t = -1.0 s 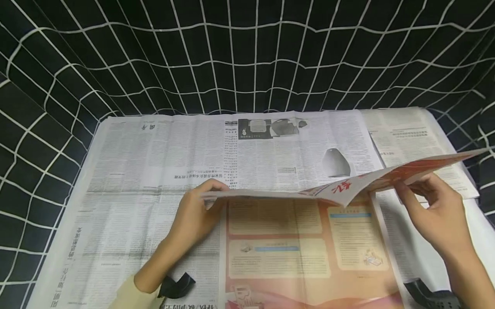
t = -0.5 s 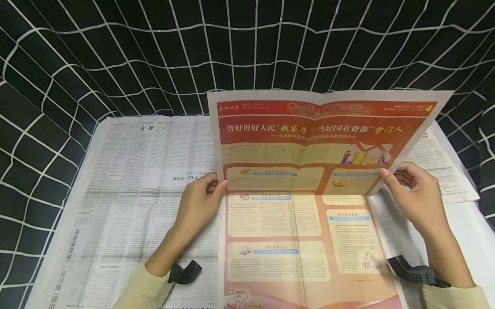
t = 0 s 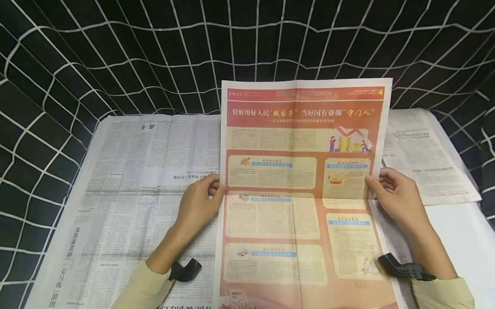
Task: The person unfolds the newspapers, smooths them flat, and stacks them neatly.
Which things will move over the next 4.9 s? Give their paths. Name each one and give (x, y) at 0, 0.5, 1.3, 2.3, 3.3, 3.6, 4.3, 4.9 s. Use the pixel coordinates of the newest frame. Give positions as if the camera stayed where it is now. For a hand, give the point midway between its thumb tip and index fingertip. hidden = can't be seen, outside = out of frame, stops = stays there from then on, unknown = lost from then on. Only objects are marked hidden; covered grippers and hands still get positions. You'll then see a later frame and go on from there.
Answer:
newspaper with red masthead and orange back page: (295, 196) (292, 195) (299, 196) (305, 174) (306, 201) (309, 199) (308, 199) (298, 178)
left hand: (239, 179) (241, 183) (244, 192) (249, 197) (253, 208) (255, 202) (261, 198) (254, 203)
right hand: (367, 174) (362, 171) (367, 175) (281, 191) (254, 198) (254, 194) (260, 193) (272, 202)

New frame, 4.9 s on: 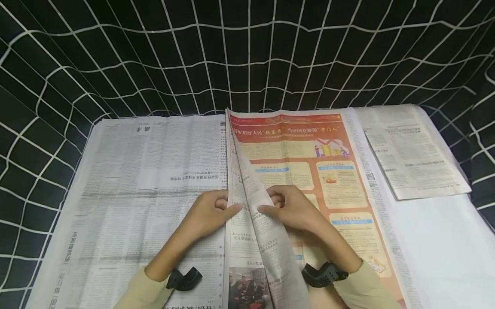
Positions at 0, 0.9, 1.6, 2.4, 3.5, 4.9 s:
newspaper with red masthead and orange back page: (294, 176) (277, 201) (261, 203) (256, 203) (248, 201) (230, 204)
left hand: (251, 202) (232, 203) (204, 206) (179, 204) (127, 207) (105, 212)
right hand: (269, 200) (313, 193) (333, 193) (356, 182) (385, 182) (380, 199)

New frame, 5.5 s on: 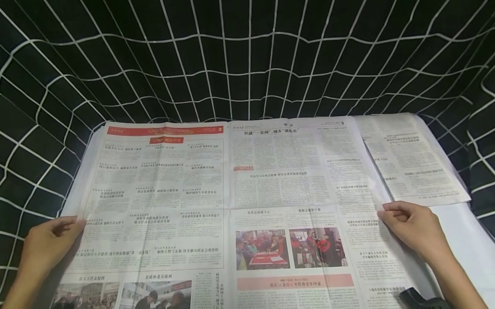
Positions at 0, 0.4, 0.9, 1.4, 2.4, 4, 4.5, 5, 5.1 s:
folded newspaper with red masthead: (413, 157) (413, 157) (413, 157) (413, 157) (408, 159) (408, 163) (393, 171) (375, 181) (371, 183)
left hand: (104, 216) (104, 215) (102, 212) (118, 198) (171, 192) (174, 202) (178, 204) (195, 206) (201, 206)
right hand: (379, 206) (380, 206) (390, 200) (426, 182) (438, 173) (441, 177) unknown

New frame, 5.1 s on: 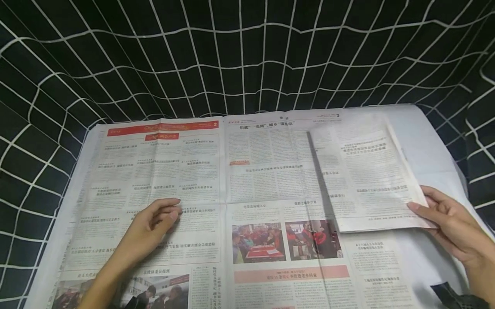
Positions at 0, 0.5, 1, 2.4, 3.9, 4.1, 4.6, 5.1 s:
folded newspaper with red masthead: (367, 176) (339, 196) (325, 200) (274, 208) (269, 213) stops
left hand: (198, 202) (217, 199) (232, 195) (281, 211) (293, 230) (292, 230) (293, 235) (290, 236)
right hand: (405, 193) (371, 204) (356, 198) (305, 217) (297, 225) (296, 225) stops

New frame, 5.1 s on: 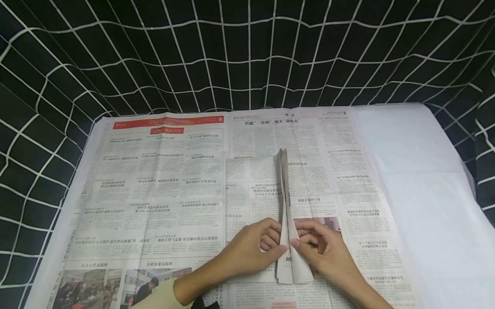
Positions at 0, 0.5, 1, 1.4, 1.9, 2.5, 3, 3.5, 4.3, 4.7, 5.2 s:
folded newspaper with red masthead: (272, 210) (282, 214) (287, 222) (286, 228) (294, 230) (298, 239) (299, 239) (301, 238) (308, 238) (304, 228) (300, 212)
left hand: (293, 233) (287, 237) (256, 240) (236, 236) (230, 240) (227, 240) (223, 239) (225, 237) (223, 235) (233, 226) (228, 201)
right hand: (299, 226) (315, 226) (339, 231) (353, 236) (373, 238) (386, 243) (386, 244) (382, 239) (391, 224) (399, 202) (389, 186)

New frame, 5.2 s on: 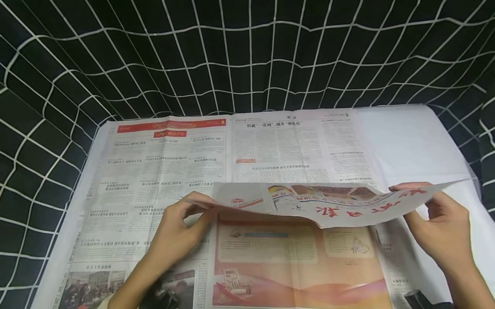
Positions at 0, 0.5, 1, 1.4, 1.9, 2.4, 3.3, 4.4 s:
folded newspaper with red masthead: (302, 215) (297, 192) (291, 185) (292, 193) (293, 194) (292, 197) (294, 196) (300, 195)
left hand: (231, 203) (230, 176) (230, 173) (233, 175) (236, 178) (235, 183) stops
right hand: (391, 188) (366, 174) (361, 165) (361, 165) (361, 166) (361, 169) (362, 168) (258, 187)

